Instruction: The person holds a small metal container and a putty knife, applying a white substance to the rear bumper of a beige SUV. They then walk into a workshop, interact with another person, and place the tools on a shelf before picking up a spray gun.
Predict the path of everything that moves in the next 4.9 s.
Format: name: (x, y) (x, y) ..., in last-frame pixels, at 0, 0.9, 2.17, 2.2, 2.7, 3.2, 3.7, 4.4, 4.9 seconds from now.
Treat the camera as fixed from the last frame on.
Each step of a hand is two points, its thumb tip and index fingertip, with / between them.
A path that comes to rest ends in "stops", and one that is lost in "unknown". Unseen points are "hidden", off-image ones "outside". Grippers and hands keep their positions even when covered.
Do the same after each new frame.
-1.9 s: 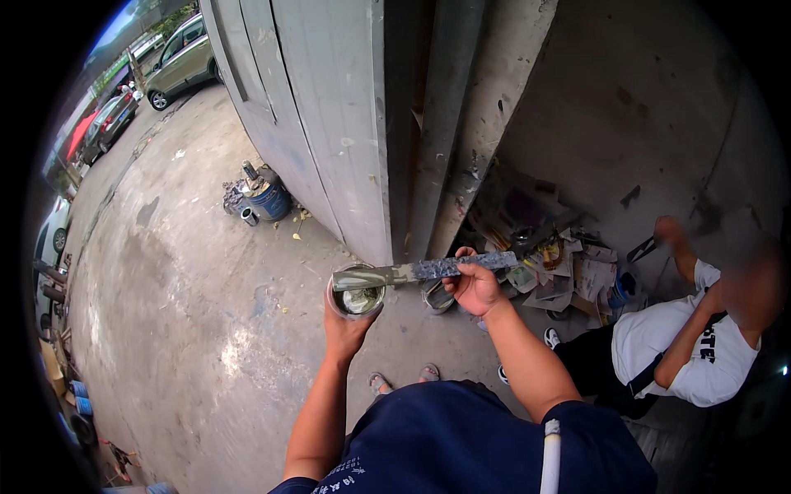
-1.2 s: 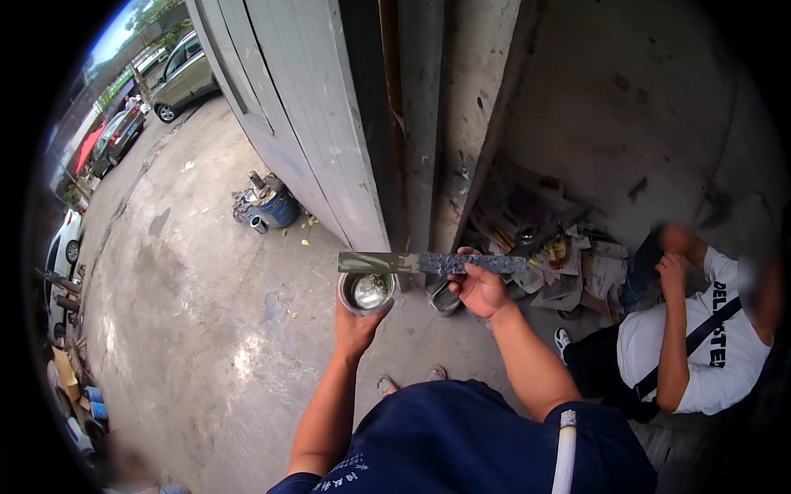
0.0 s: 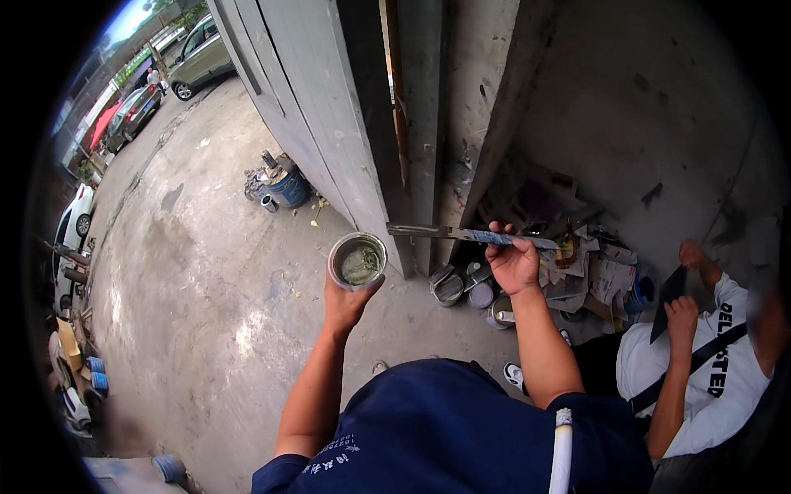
clear plastic cup of olive-green paint: (358, 262) (355, 288) (401, 330) (409, 342) (496, 450) outside outside outside outside
long flat paint-stained metal stirring blade: (470, 236) (465, 248) (469, 387) (474, 400) outside outside outside outside outside
left hand: (380, 276)/(359, 247) (375, 308)/(351, 269) (395, 361)/(415, 309) (404, 371)/(426, 317) (472, 465)/(515, 439) outside outside outside outside
right hand: (516, 241)/(511, 229) (505, 249)/(498, 232) (483, 432)/(504, 414) (487, 442)/(507, 426) outside outside outside outside outside

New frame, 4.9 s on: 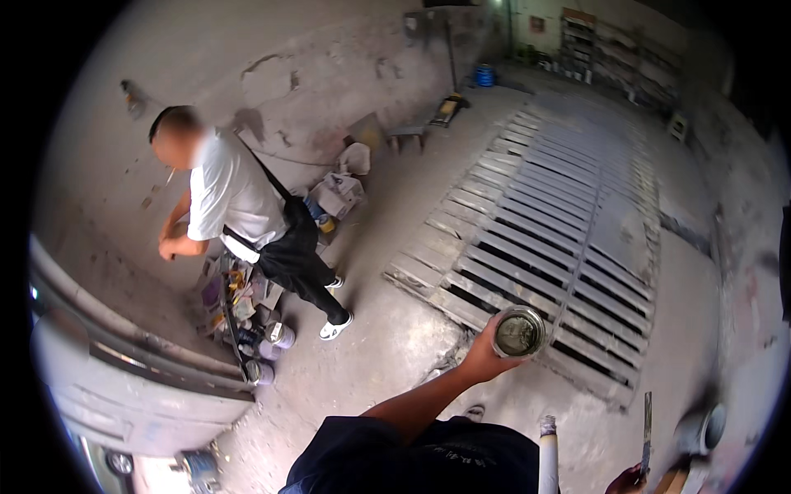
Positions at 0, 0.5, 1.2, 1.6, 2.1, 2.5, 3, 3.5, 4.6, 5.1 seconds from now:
clear plastic cup of olive-green paint: (519, 333) (500, 257) (472, 156) (476, 118) (494, 88) (509, 77) (534, 71) (555, 64) (584, 56) (589, 56)
long flat paint-stained metal stirring blade: (646, 447) (676, 302) (642, 201) (620, 172) (603, 118) (614, 120) (619, 115) (624, 86) (628, 54) (618, 44)
left hand: (526, 359)/(512, 310) (519, 269)/(491, 246) (484, 163)/(463, 151) (487, 123)/(468, 113) (502, 92)/(490, 85) (515, 81)/(505, 74) (539, 75)/(532, 68) (559, 67)/(553, 63) (587, 59)/(583, 55) (592, 59)/(587, 55)
right hand: (642, 475)/(644, 467) (691, 316)/(689, 310) (657, 206)/(655, 203) (633, 175)/(631, 173) (614, 120)/(613, 119) (621, 120)/(622, 120) (624, 115)/(626, 117) (627, 84)/(629, 85) (628, 53)/(628, 55) (616, 43)/(617, 42)

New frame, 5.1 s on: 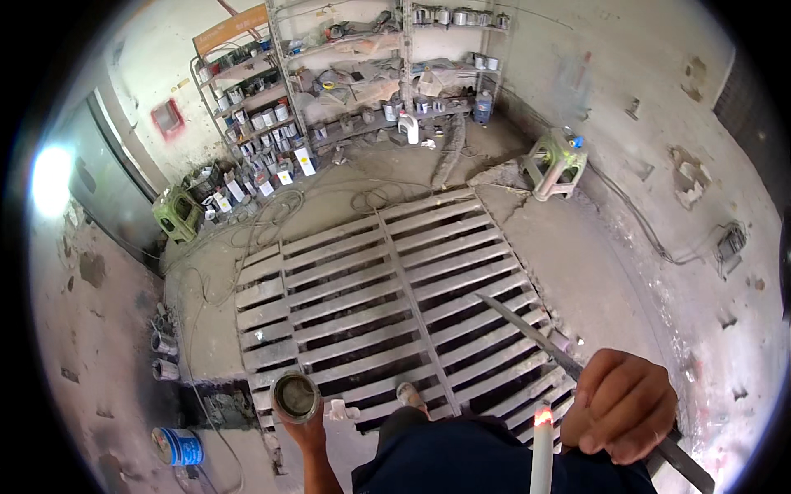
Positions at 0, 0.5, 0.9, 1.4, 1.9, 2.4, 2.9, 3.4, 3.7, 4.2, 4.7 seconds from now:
clear plastic cup of olive-green paint: (297, 396) (250, 248) (236, 196) (214, 145) (229, 116) (233, 100) (218, 104) (212, 106) stops
long flat paint-stained metal stirring blade: (587, 380) (354, 77) (292, 59) (289, 62) (323, 84) (287, 61) (230, 61) (244, 72) (255, 92) (254, 99) (244, 89)
lit cigarette: hidden (382, 68) (313, 42) (293, 50) (327, 71) (288, 57) (235, 51) hidden hidden hidden hidden
left hand: (319, 400)/(278, 386) (267, 261)/(233, 260) (250, 213)/(225, 216) (225, 161)/(209, 162) (237, 125)/(226, 126) (239, 108)/(230, 108) (223, 113)/(215, 112) (219, 115)/(210, 116) (216, 116)/(208, 118) stops
right hand: (601, 465)/(603, 457) (394, 66)/(383, 48) (305, 44)/(302, 32) (293, 56)/(291, 52) (334, 69)/(334, 68) (289, 58)/(289, 57) (230, 52)/(227, 51) (240, 76)/(240, 76) (252, 89)/(253, 92) (252, 93)/(253, 94) (244, 83)/(245, 84)

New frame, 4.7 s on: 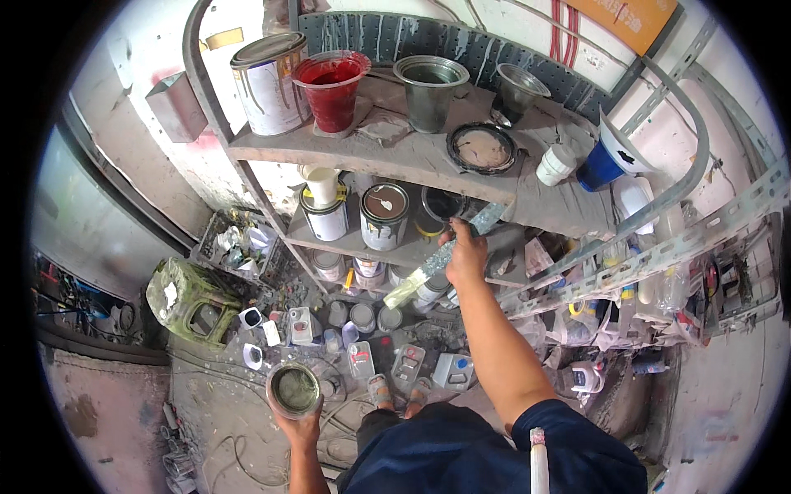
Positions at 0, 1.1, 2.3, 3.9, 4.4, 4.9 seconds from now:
clear plastic cup of olive-green paint: (294, 390) (306, 380) (438, 243) (444, 235) stops
long flat paint-stained metal stirring blade: (444, 256) (441, 271) (498, 290) hidden hidden hidden
plastic cup with dark paint residue: (444, 205) (396, 191) (396, 191) (396, 191) hidden hidden
left hand: (320, 396)/(278, 374) (334, 390)/(293, 363) (452, 258)/(427, 230) (441, 380)/(436, 381) outside/(370, 490) outside
right hand: (455, 220)/(452, 224) (450, 240)/(449, 239) (515, 252)/(526, 249) (499, 315)/(422, 308) (357, 465)/(300, 472) outside

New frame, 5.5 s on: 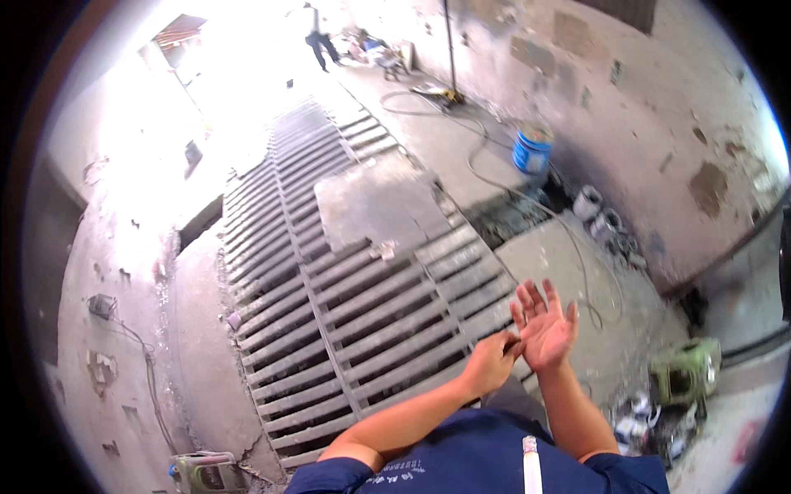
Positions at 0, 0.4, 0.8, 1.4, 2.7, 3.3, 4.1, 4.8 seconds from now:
left hand: (520, 344)/(515, 342) (492, 232)/(488, 233) (413, 189)/(416, 194) (338, 131)/(342, 137) (261, 84)/(270, 84) (254, 76)/(262, 76) (246, 74)/(255, 72) (245, 74)/(253, 73)
right hand: (573, 302)/(542, 279) (520, 178)/(494, 177) (434, 133)/(420, 137) (349, 99)/(345, 103) (262, 81)/(263, 81) (253, 72)/(253, 71) (250, 73)/(251, 70) (247, 71)/(246, 68)

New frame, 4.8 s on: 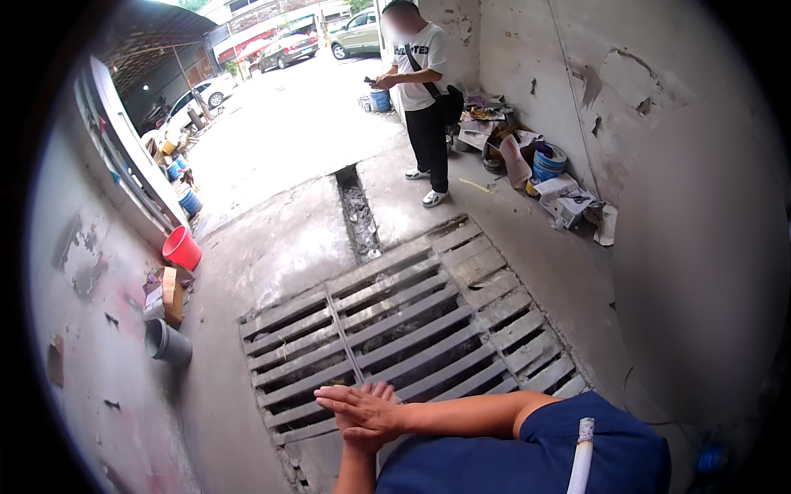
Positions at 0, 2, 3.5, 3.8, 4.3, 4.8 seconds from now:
left hand: (326, 396)/(366, 378) (309, 249)/(307, 252) (322, 217)/(323, 223) (299, 227)/(299, 234) (262, 196)/(262, 198) (262, 174)/(261, 176)
right hand: (349, 415)/(329, 385) (382, 76)/(381, 79) (399, 159)/(401, 160) (366, 155)/(372, 157) (354, 165)/(354, 167) (338, 150)/(339, 152)

